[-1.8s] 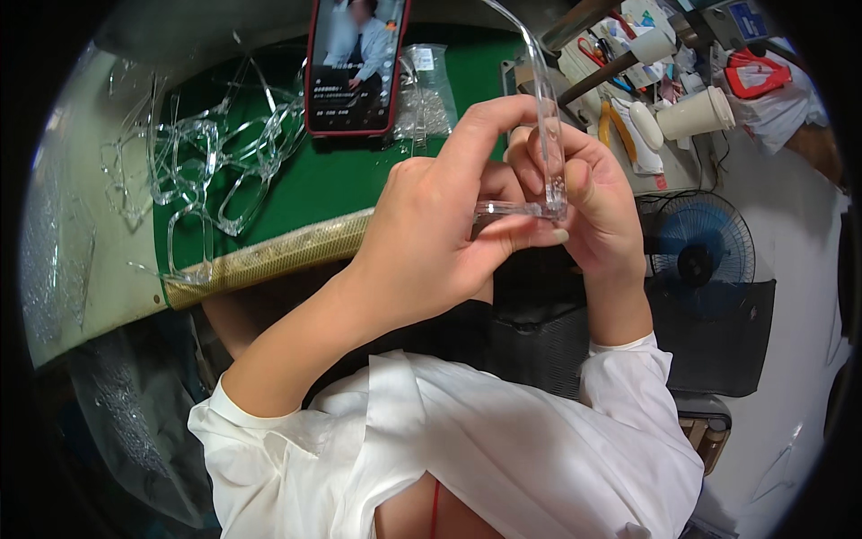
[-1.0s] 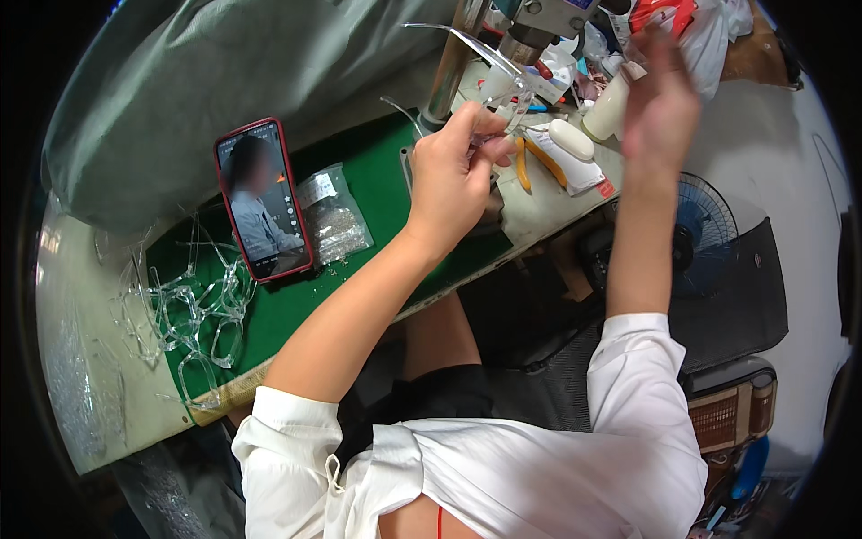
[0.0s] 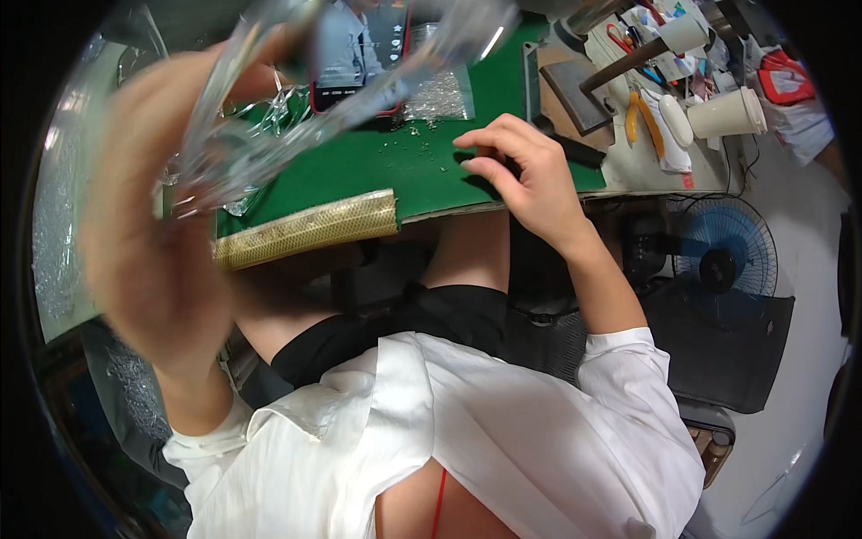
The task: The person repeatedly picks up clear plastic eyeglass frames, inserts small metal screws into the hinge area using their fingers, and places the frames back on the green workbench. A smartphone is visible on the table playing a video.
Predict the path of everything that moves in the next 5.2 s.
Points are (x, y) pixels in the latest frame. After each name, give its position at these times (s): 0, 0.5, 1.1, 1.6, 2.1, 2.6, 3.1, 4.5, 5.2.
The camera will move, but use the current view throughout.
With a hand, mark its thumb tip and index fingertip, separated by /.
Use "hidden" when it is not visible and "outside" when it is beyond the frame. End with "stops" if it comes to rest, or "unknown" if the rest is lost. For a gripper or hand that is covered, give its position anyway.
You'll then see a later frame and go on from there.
clear plastic eyeglass frame: (269, 141) (170, 271) (179, 245) (204, 259) (518, 223) (518, 218) (514, 214) (654, 87) (674, 48)
left hand: (203, 167)/(127, 50) (96, 276)/(125, 159) (161, 278)/(190, 96) (152, 338)/(200, 92) (537, 264)/(513, 123) (540, 255)/(515, 123) (539, 255)/(510, 122) (631, 125)/(609, 112) (658, 79)/(638, 75)
right hand: (476, 163)/(474, 146) (447, 168)/(460, 162) (459, 159)/(467, 157) (453, 152)/(465, 154) (513, 213)/(541, 175) (518, 201)/(541, 164) (512, 193)/(539, 159) (672, 87)/(693, 68) unknown

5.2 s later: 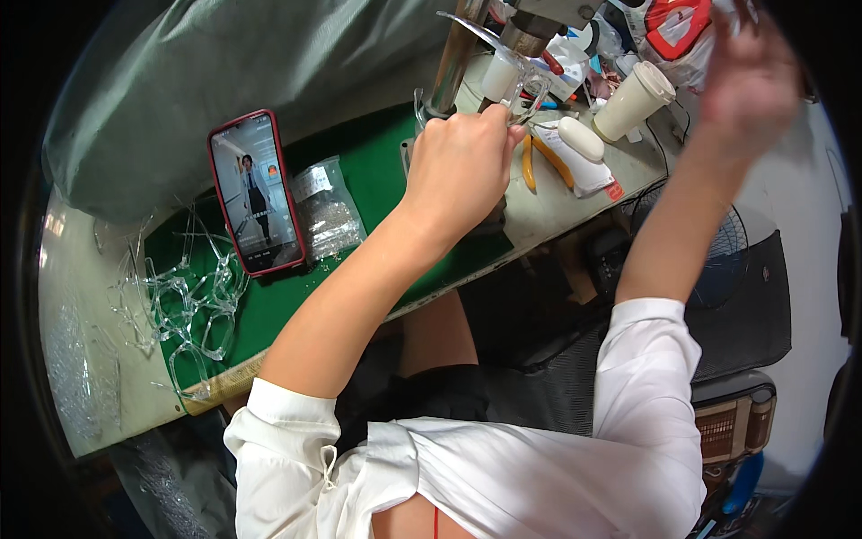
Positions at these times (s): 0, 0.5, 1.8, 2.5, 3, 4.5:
clear plastic eyeglass frame: hidden hidden (130, 301) (109, 387) (232, 437) (243, 408)
left hand: (517, 130)/(497, 137) (509, 126)/(495, 129) (105, 312)/(106, 294) (78, 396)/(89, 327) (245, 450)/(171, 326) (275, 429)/(204, 300)

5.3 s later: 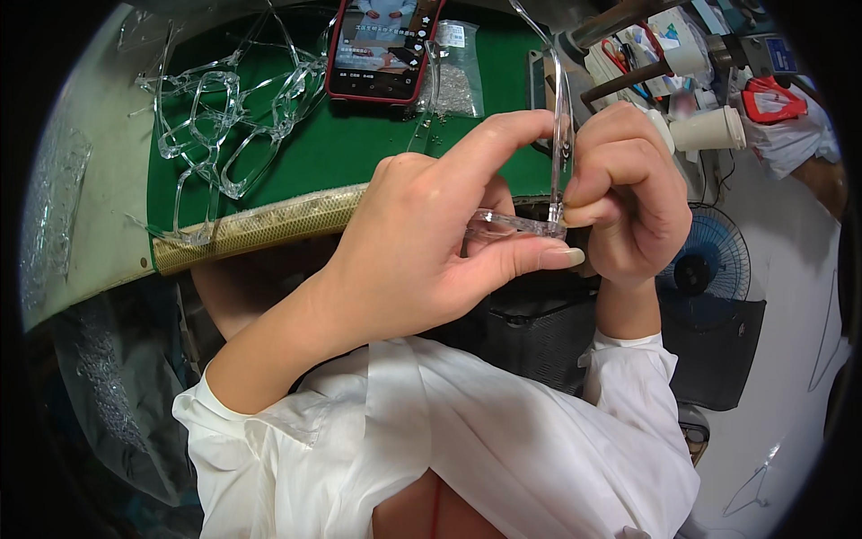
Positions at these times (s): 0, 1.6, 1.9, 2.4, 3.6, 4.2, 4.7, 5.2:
clear plastic eyeglass frame: (536, 216) (549, 216) (548, 214) (551, 211) (547, 181) (653, 90) (666, 66) (672, 73)
left hand: (534, 258)/(534, 131) (552, 263)/(558, 133) (565, 263)/(562, 135) (568, 257)/(564, 135) (558, 219)/(560, 82) (631, 112)/(638, 101) (647, 89)/(652, 83) (642, 87)/(651, 69)
right hand: (552, 210)/(573, 179) (576, 221)/(597, 175) (569, 217)/(574, 177) (572, 218)/(574, 164) (599, 158)/(598, 121) (694, 92)/(671, 71) unknown

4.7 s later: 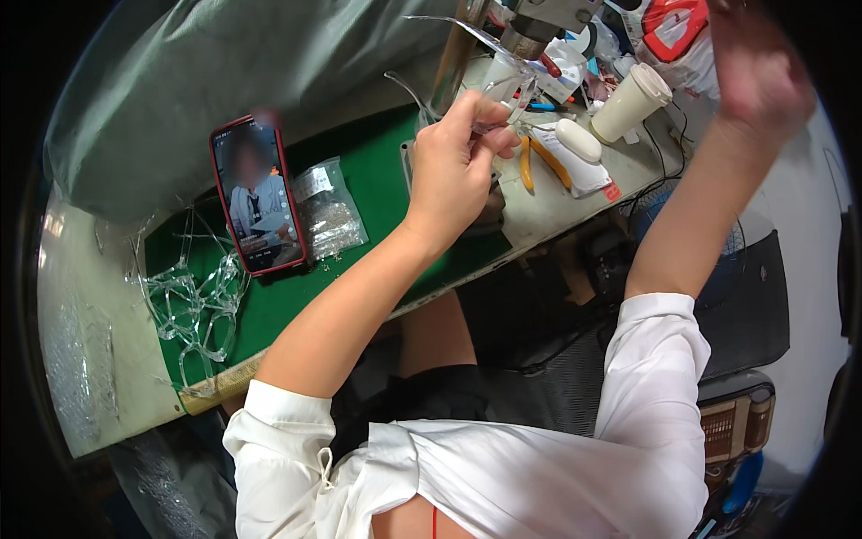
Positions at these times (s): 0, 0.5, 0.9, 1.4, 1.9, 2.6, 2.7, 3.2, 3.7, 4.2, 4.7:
clear plastic eyeglass frame: (505, 92) (497, 105) (166, 373) (185, 416) (209, 427) (173, 406) (186, 404) (194, 399) (206, 394) (286, 377) (375, 344)
left hand: (498, 130)/(499, 121) (474, 143)/(474, 117) (139, 360)/(89, 327) (125, 390)/(154, 361) (144, 396)/(173, 316) (167, 421)/(189, 309) (170, 427)/(196, 298) (169, 444)/(186, 284) (175, 418)/(191, 289) (286, 405)/(261, 276) (402, 365)/(362, 264)

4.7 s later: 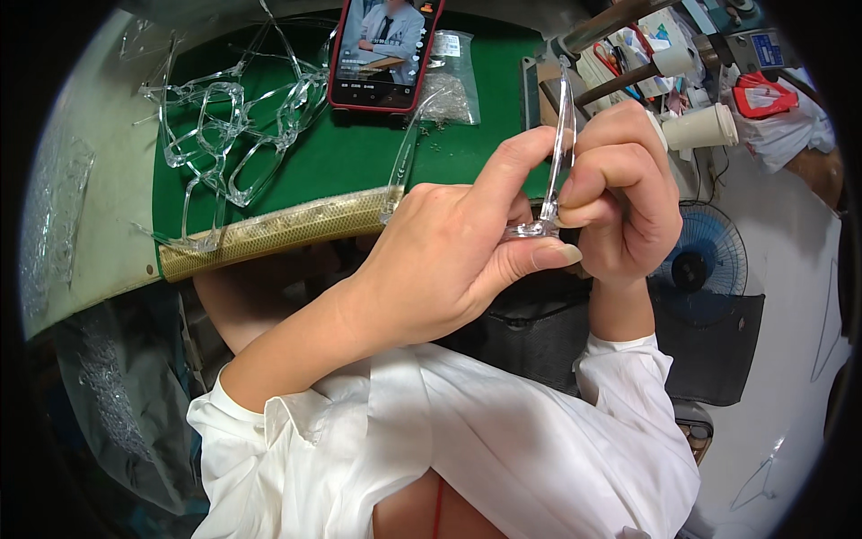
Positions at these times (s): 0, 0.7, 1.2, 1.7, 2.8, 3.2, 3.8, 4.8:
clear plastic eyeglass frame: (541, 218) (530, 214) (530, 211) (535, 220) (543, 210) (595, 166) (668, 98) (682, 79)
left hand: (552, 253)/(539, 131) (559, 254)/(530, 136) (562, 250)/(528, 139) (561, 261)/(539, 145) (576, 231)/(568, 161) (606, 199)/(572, 100) (615, 124)/(605, 112) (650, 99)/(626, 96)
right hand: (549, 207)/(566, 177) (545, 199)/(560, 169) (540, 204)/(558, 171) (552, 222)/(579, 174) (555, 236)/(554, 155) (605, 174)/(606, 126) (669, 100)/(659, 86) unknown

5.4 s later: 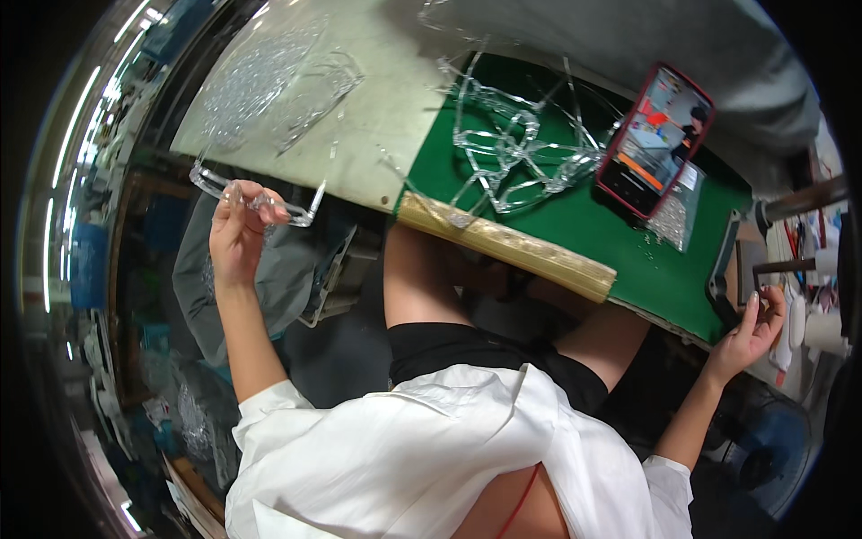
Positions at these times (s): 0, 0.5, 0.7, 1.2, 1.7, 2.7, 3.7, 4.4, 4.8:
clear plastic eyeglass frame: (256, 202) (297, 118) (288, 149) (337, 68) hidden hidden hidden hidden hidden
clear plastic eyeglass frame: hidden hidden hidden hidden (436, 13) (344, 81) (568, 228) (579, 260) (581, 269)
left hand: (238, 191)/(266, 187) (255, 129)/(280, 120) (257, 149)/(284, 142) (360, 83)/(370, 90) (420, 13)/(440, 1) (306, 25)/outside (584, 242)/(610, 184) (586, 269)/(610, 192) (589, 279)/(614, 189)
right hand: (756, 301)/(771, 290) (725, 281)/(733, 273) (724, 282)/(731, 274) (718, 292)/(723, 287) (702, 297)/(705, 289) (654, 280)/(665, 252) (669, 273)/(669, 264) (662, 271)/(667, 264) (662, 269)/(668, 266)

